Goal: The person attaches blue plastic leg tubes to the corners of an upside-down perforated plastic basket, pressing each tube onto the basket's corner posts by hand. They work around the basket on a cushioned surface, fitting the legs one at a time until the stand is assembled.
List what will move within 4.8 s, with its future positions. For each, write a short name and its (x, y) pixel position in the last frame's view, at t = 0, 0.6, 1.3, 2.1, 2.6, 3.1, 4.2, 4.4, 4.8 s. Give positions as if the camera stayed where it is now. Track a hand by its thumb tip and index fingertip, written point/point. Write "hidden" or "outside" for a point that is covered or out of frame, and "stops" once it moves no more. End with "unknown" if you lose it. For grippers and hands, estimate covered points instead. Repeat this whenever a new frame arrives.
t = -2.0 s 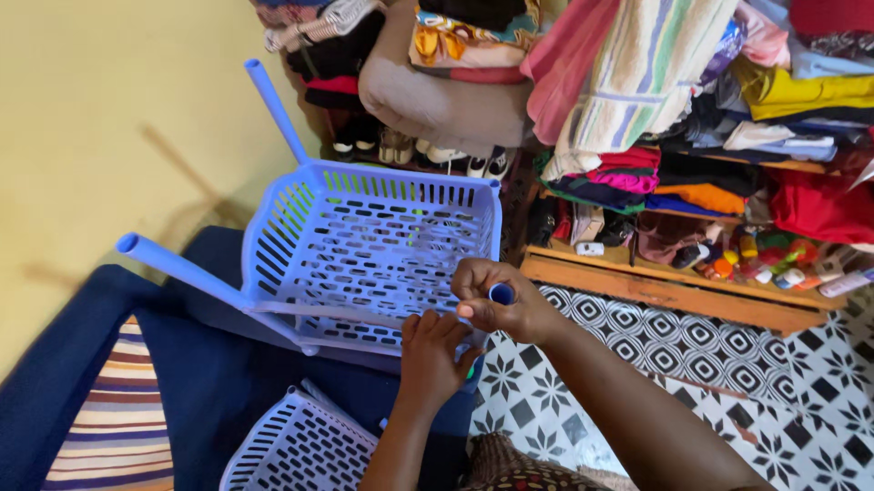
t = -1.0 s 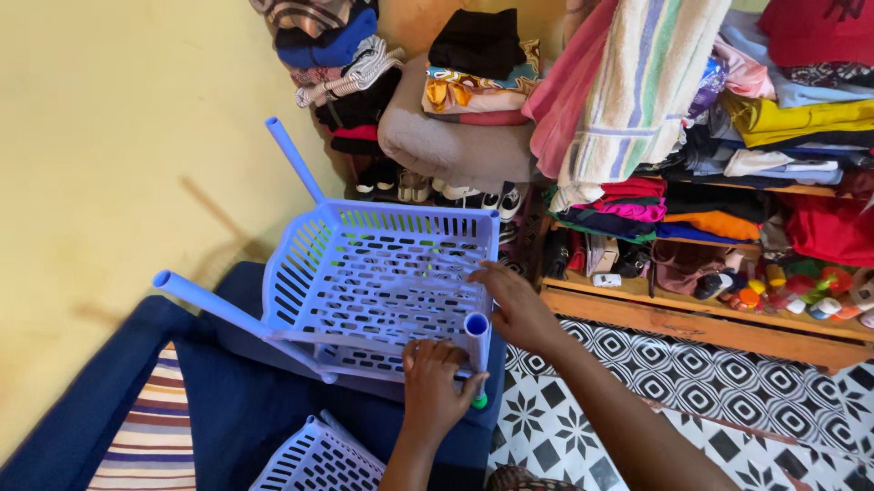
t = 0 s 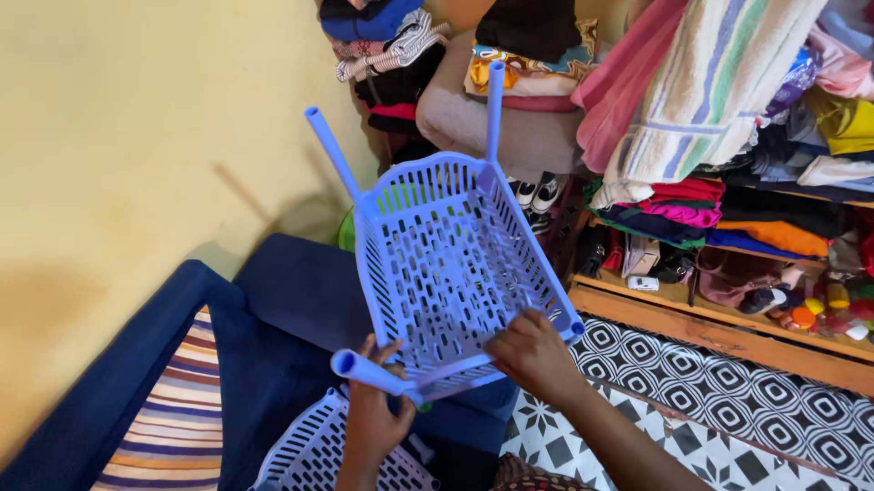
blue plastic basket rack with legs: (457, 280) (439, 284) (444, 282) (469, 276) (463, 273) (435, 280) (468, 285) stops
left hand: (411, 396)/(405, 375) (345, 355)/(340, 338) (364, 361)/(345, 335) (368, 319)/(368, 316) (356, 321)/(366, 332) (319, 292)/(323, 306) (394, 406)/(364, 392) (411, 420)/(385, 408) (449, 486)/(423, 473)
right hand: (495, 365)/(492, 353) (469, 371)/(442, 350) (460, 382)/(452, 348) (272, 345)/(209, 251) (277, 359)/(231, 286) (490, 343)/(484, 328) (448, 459)/(416, 431) (459, 475)/(430, 463) (447, 484)/(424, 467)

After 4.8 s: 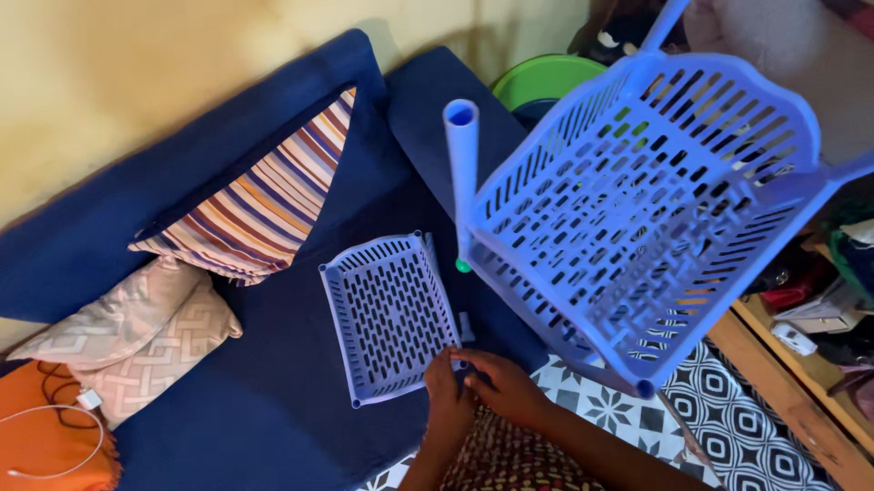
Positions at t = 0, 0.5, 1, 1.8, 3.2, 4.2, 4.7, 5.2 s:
blue plastic basket rack with legs: (635, 225) (635, 225) (635, 225) (635, 225) (577, 183) (571, 188) stops
blue perforated basket tray: (392, 318) (333, 272) (363, 274) stops
blue plastic leg tube: (437, 273) (437, 273) (437, 273) (403, 314) (749, 406) (698, 360) (680, 328) (687, 345)
left hand: (465, 378)/(450, 353) (442, 353)/(434, 332) (396, 339)/(393, 316) (399, 344)/(385, 337) (571, 355)/(588, 311) (600, 352)/(589, 323) (599, 354)/(593, 328) (594, 365)/(597, 345)
right hand: (471, 383)/(458, 356) (441, 335)/(458, 308) (397, 323)/(404, 305) (409, 361)/(408, 362) (814, 430)/(807, 401) (744, 383)/(694, 355) (687, 311)/(668, 322) (678, 305)/(668, 325)

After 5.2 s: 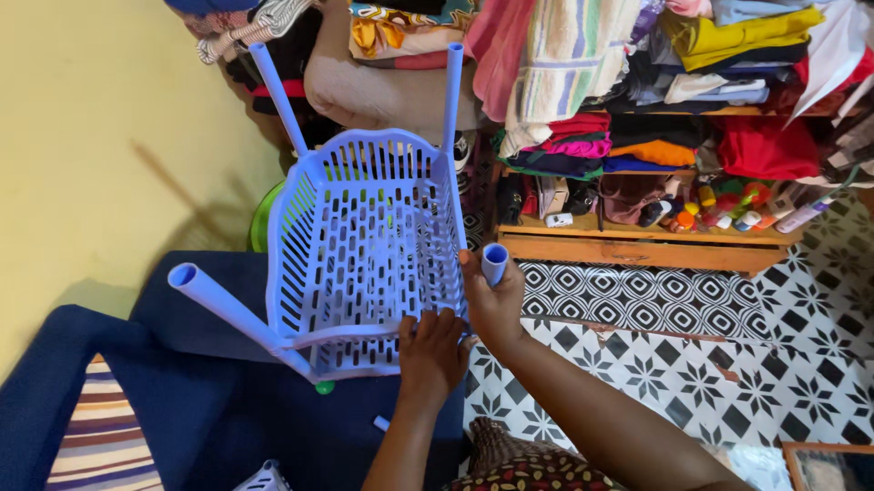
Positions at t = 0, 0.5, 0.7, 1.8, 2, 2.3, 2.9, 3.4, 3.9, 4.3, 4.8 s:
blue plastic leg tube: (489, 277) (474, 281) (462, 277) (468, 280) (474, 290) (490, 294) (481, 288) (482, 288) (466, 292) (455, 280) (464, 286)
left hand: (473, 340)/(461, 327) (474, 338)/(453, 324) (473, 339)/(450, 321) (474, 340)/(447, 326) (474, 345)/(452, 332) (472, 349)/(457, 335) (475, 343)/(453, 321) (474, 347)/(455, 328) (494, 312)/(453, 275) (477, 256)/(482, 247) (400, 275)/(446, 249)
right hand: (463, 262)/(472, 276) (451, 284)/(432, 254) (446, 278)/(445, 277) (450, 287)/(416, 297) (444, 294)/(429, 301) (454, 264)/(451, 265) (500, 273)/(475, 295) (451, 261)/(458, 275) (456, 309)/(460, 288) (435, 289)/(437, 277) (439, 295)/(449, 283)

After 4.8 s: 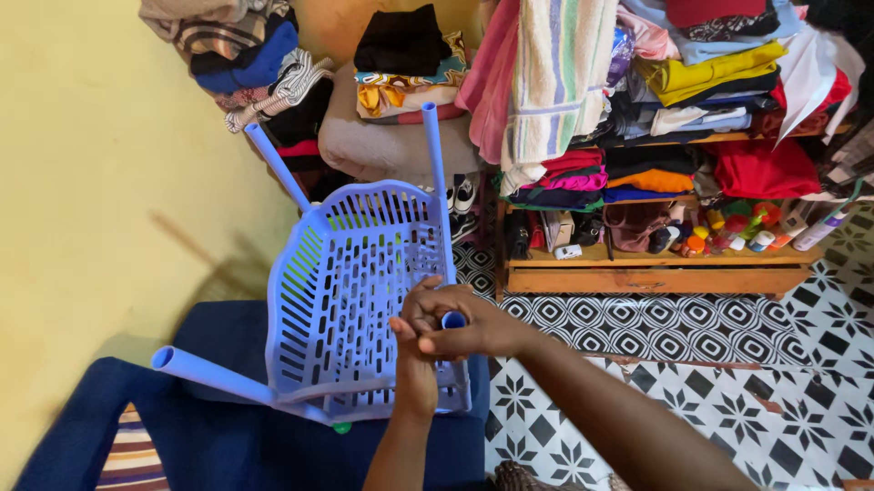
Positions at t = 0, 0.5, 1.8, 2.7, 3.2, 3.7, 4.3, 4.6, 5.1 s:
blue plastic basket rack with legs: (366, 300) (364, 295) (362, 298) (363, 300) (362, 301) (364, 302) (364, 303) (373, 307) (384, 323)
blue plastic leg tube: (452, 334) (447, 355) (447, 353) (446, 365) (447, 361) (442, 351) (447, 375) (450, 413) (315, 429)
left hand: (391, 326)/(438, 298) (454, 342)/(470, 323) (454, 356)/(456, 338) (443, 378)/(453, 362) (466, 359)/(471, 350) (433, 356)/(449, 343) (469, 398)/(452, 394) (468, 422)/(456, 415) (353, 444)/(342, 431)
right hand: (425, 345)/(435, 333) (453, 341)/(454, 365) (412, 358)/(433, 355) (422, 402)/(418, 399) (411, 336)/(419, 334) (412, 364)/(414, 343) (465, 318)/(433, 299) (468, 327)/(455, 322) (444, 359)/(430, 355)

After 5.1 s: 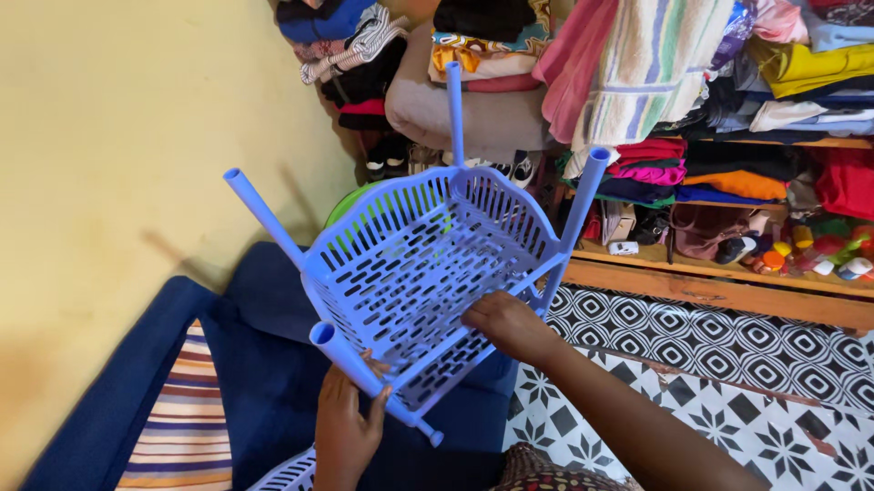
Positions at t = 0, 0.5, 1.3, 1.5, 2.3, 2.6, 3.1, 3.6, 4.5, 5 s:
blue plastic basket rack with legs: (430, 284) (429, 282) (427, 275) (426, 275) (427, 275) (425, 278) (425, 270) (425, 277) (438, 265) (433, 264)
blue plastic leg tube: (355, 368) (271, 351) (268, 325) (270, 320) (275, 316) (271, 322) (268, 319) (270, 329) (320, 145) (316, 146)
left hand: (387, 389)/(378, 375) (315, 364)/(308, 353) (507, 359)/(494, 326) (547, 361)/(542, 329) (546, 355)/(541, 336) (547, 355)/(539, 340) (546, 356)/(540, 338) (534, 363)/(539, 337) (355, 354)/(364, 326) (492, 337)/(495, 299)
right hand: (482, 329)/(469, 323) (464, 369)/(444, 354) (549, 361)/(544, 354) (562, 323)/(572, 290) (552, 279)/(555, 280) (557, 321)/(561, 320) (551, 292)/(559, 300) (589, 287)/(554, 283) (494, 332)/(478, 315) (507, 352)/(488, 317)

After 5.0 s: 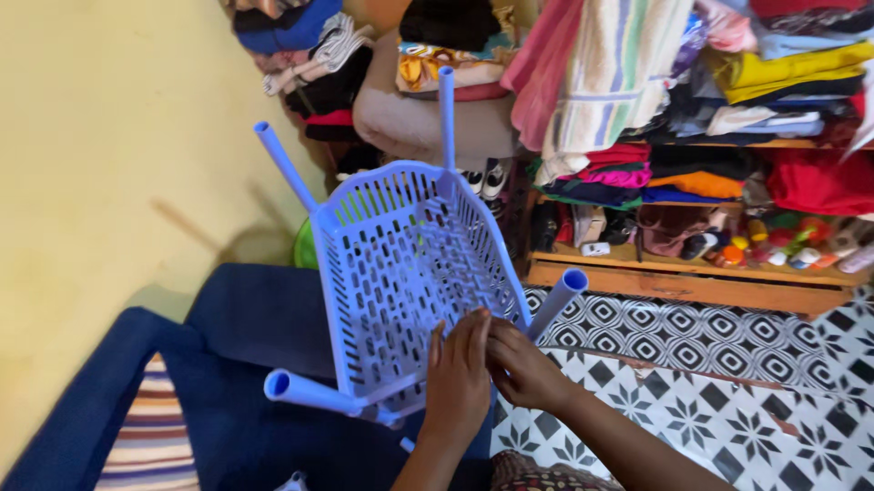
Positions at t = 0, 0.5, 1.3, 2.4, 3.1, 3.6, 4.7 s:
blue plastic leg tube: (287, 166) (293, 163) (291, 166) (281, 171) (286, 164) (309, 149) (299, 157)
left hand: (482, 357)/(483, 317) (499, 352)/(512, 336) (510, 363)/(509, 348) (577, 343)/(572, 323) (580, 339)/(584, 333) (577, 313)/(588, 308) (584, 343)/(578, 326)
right hand: (497, 370)/(477, 336) (565, 311)/(572, 282) (556, 310)/(543, 298) (535, 295)/(543, 299) (531, 317)/(542, 332) (567, 285)/(562, 300) (575, 288)/(567, 299)

